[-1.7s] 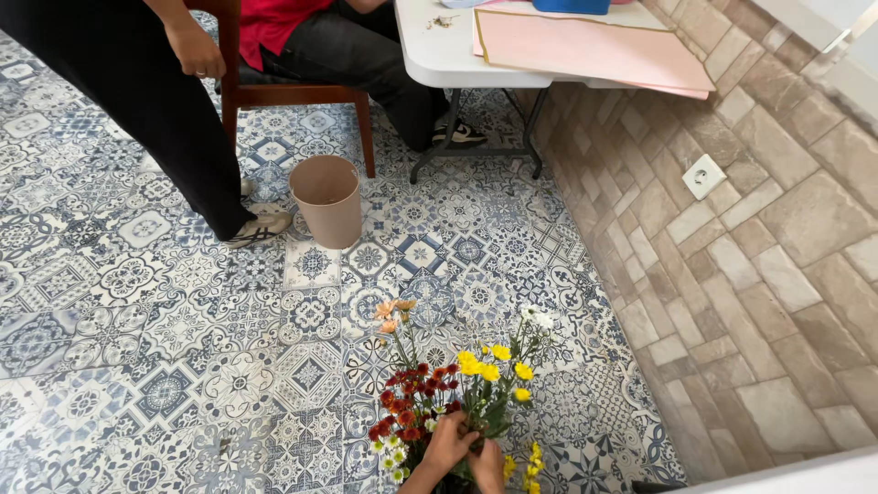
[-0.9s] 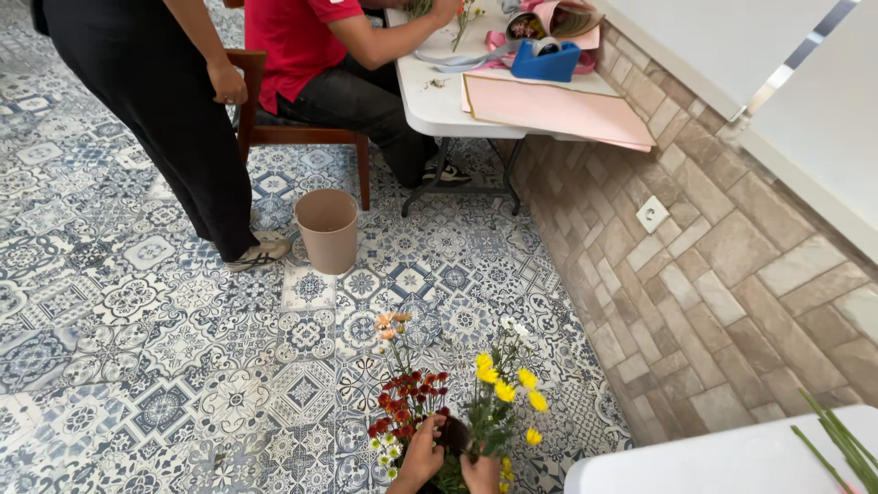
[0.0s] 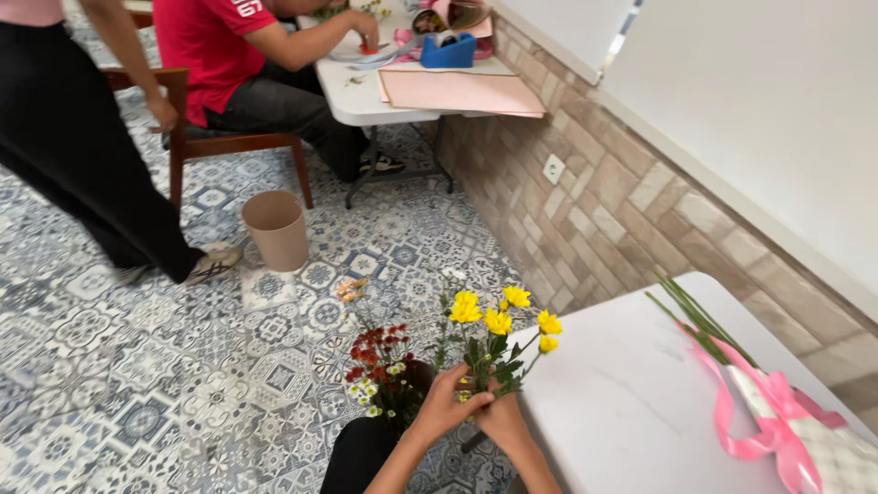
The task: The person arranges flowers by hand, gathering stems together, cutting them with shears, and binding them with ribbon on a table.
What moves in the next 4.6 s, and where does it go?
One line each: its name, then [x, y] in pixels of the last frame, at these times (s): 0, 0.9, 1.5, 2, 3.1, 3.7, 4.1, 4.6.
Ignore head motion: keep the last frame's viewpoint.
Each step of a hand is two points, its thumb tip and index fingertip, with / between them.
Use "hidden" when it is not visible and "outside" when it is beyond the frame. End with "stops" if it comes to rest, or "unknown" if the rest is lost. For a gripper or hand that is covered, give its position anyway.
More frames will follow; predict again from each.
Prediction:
yellow chrysanthemum stem: [494, 360] outside outside outside outside outside stops
left hand: [493, 390]/[492, 370] outside outside outside outside outside stops
right hand: [477, 401]/[481, 393] outside outside outside outside outside outside outside

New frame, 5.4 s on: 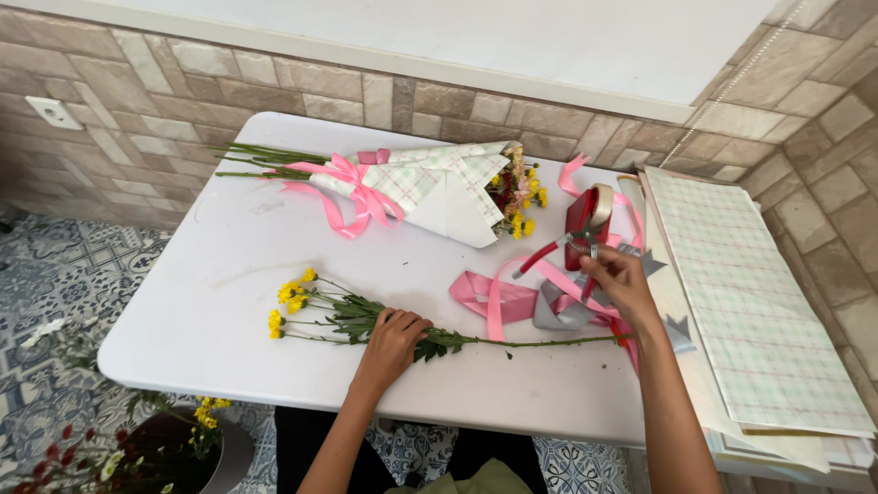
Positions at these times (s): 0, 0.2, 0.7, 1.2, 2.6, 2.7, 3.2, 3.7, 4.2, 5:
yellow chrysanthemum stem: [384, 325] [380, 325] [369, 324] [383, 329] [370, 330] [369, 332] [375, 309] [399, 274] [412, 269] [420, 241]
red-handled pruning shears: [573, 252] [598, 269] [673, 333] [656, 363] [659, 367] [657, 368] [585, 371] [572, 369] [560, 362] hidden
left hand: [427, 332]/[430, 327] [427, 332]/[431, 327] [423, 331]/[429, 325] [464, 343]/[469, 322] [448, 338]/[455, 339] [446, 338]/[454, 338] [428, 316]/[452, 318] [451, 286]/[467, 283] [462, 285]/[471, 269] [264, 363]/[271, 355]
right hand: [579, 260]/[582, 271] [608, 273]/[592, 273] [669, 331]/[667, 325] [666, 365]/[644, 350] [641, 366]/[644, 391] [635, 366]/[641, 385] [566, 376]/[584, 351] [559, 374]/[577, 344] [553, 366]/[567, 335] [357, 339]/[360, 336]

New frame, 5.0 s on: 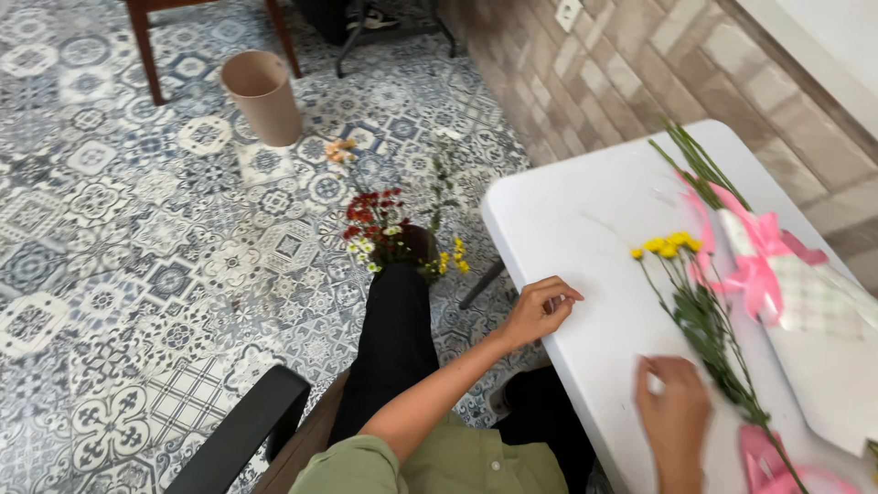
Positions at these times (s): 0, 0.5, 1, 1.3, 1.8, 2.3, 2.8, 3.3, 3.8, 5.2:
white chrysanthemum stem: [440, 192] [440, 192] [438, 210] [440, 213] [451, 210] [447, 190] [474, 225] [574, 301] [687, 341] [682, 393]
left hand: [572, 299]/[583, 300] [418, 249]/[421, 242] [418, 238]/[413, 236] [421, 244]/[417, 241] [424, 234]/[422, 226] [442, 209]/[434, 183] [458, 239]/[461, 245] [542, 317]/[561, 314] [703, 383]/[712, 375] [676, 386]/[677, 380]
right hand: [644, 363]/[646, 363] [433, 253]/[431, 249] [424, 241]/[444, 233] [429, 238]/[434, 239] [437, 229]/[436, 229] [445, 223]/[441, 223] [461, 260]/[463, 239] [535, 344]/[561, 323] [614, 443]/[622, 442] outside/[733, 487]

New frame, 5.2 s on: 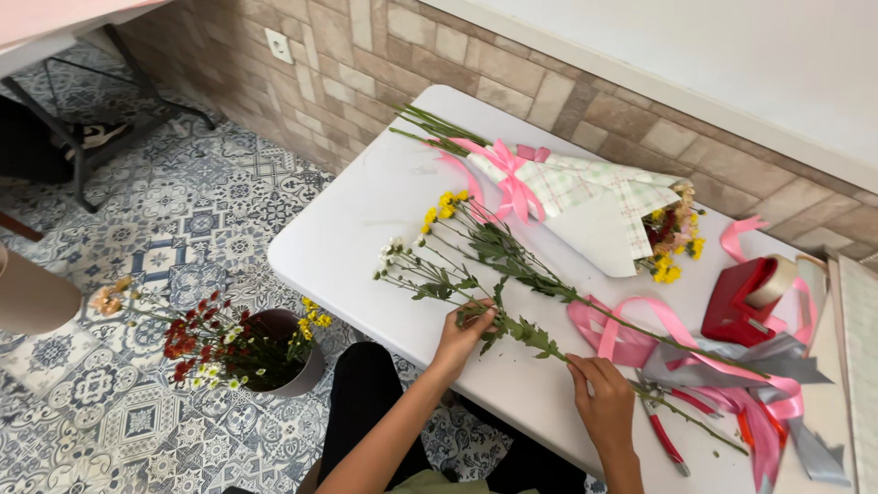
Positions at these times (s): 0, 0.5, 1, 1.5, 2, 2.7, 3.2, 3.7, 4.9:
white chrysanthemum stem: [494, 316] [497, 314] [505, 312] [508, 307] [511, 303] [509, 300] [512, 298] [511, 298] [509, 286]
red-handled pruning shears: [663, 409] [663, 409] [663, 409] [655, 408] [653, 418] [743, 459] [757, 476] [759, 479] [746, 473]
left hand: [494, 311]/[495, 304] [544, 361]/[546, 342] [548, 342]/[561, 348] [549, 334]/[570, 337] [560, 330]/[574, 330] [557, 323]/[575, 325] [557, 321]/[577, 323] [552, 323]/[575, 325] [538, 311]/[577, 311]
right hand: [572, 366]/[568, 357] [572, 361]/[569, 352] [638, 395]/[644, 406] [640, 416]/[673, 393] [626, 431]/[680, 400] [765, 473]/[725, 444] [747, 472]/[746, 454] [743, 470]/[745, 471] [717, 469]/[727, 464]

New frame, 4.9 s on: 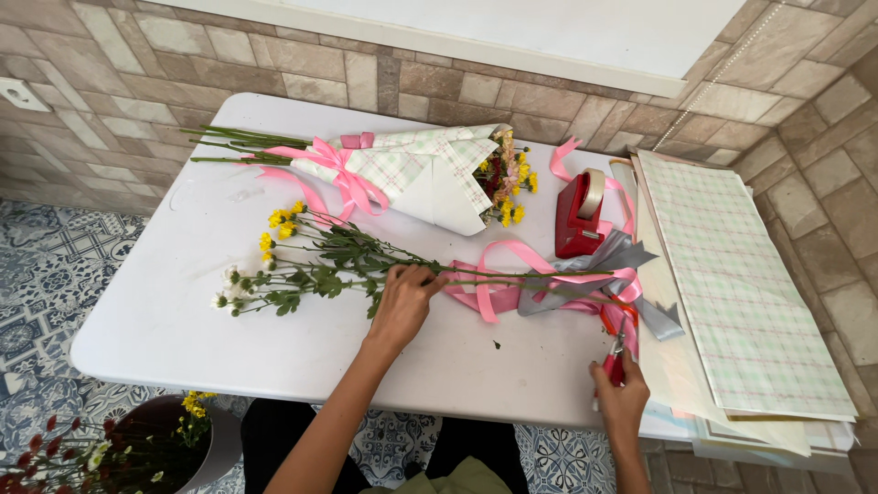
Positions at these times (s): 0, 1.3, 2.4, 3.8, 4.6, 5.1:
white chrysanthemum stem: [373, 281] [400, 253] [391, 243] stops
dark red chrysanthemum stem: [58, 443] [58, 443] [58, 443] [76, 442] [97, 410] [76, 400]
red-handled pruning shears: [615, 360] [533, 343] hidden hidden hidden hidden
left hand: [410, 294]/[443, 280] [427, 291]/[429, 277] [241, 381]/[246, 374] [110, 453]/[100, 441] [114, 458]/[106, 441] [118, 463]/[111, 447]
right hand: [596, 366]/[603, 357] [526, 363]/[546, 318] [393, 327]/[387, 303] [128, 430]/[118, 412] [132, 417]/[134, 411] [117, 406]/[114, 401]

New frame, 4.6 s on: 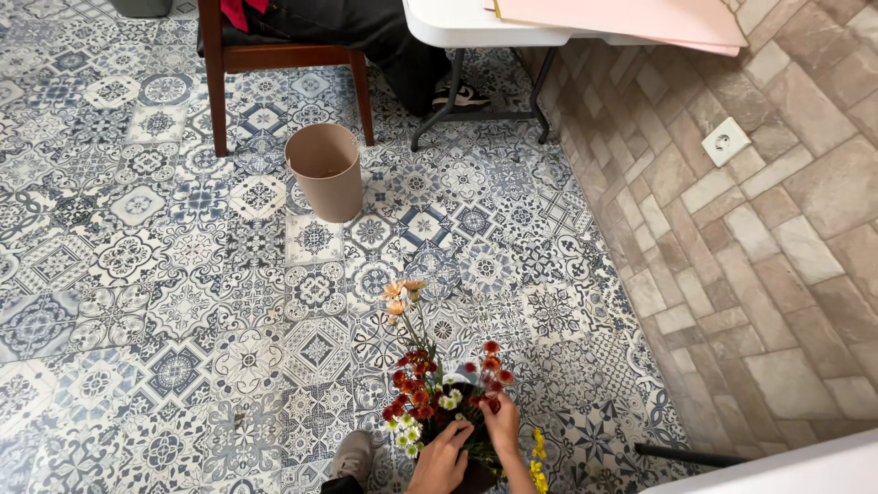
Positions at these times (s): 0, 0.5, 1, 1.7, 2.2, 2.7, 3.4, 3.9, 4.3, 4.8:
dark red chrysanthemum stem: [490, 384] [510, 388] [502, 417] [526, 457] [532, 484] outside outside outside outside outside
left hand: [465, 450]/[475, 427] [464, 462]/[473, 438] [465, 453]/[464, 405] outside/[485, 431] outside outside outside unknown
right hand: [480, 399]/[484, 394] [499, 402]/[503, 397] [499, 426]/[504, 412] [534, 485]/[540, 464] outside outside unknown

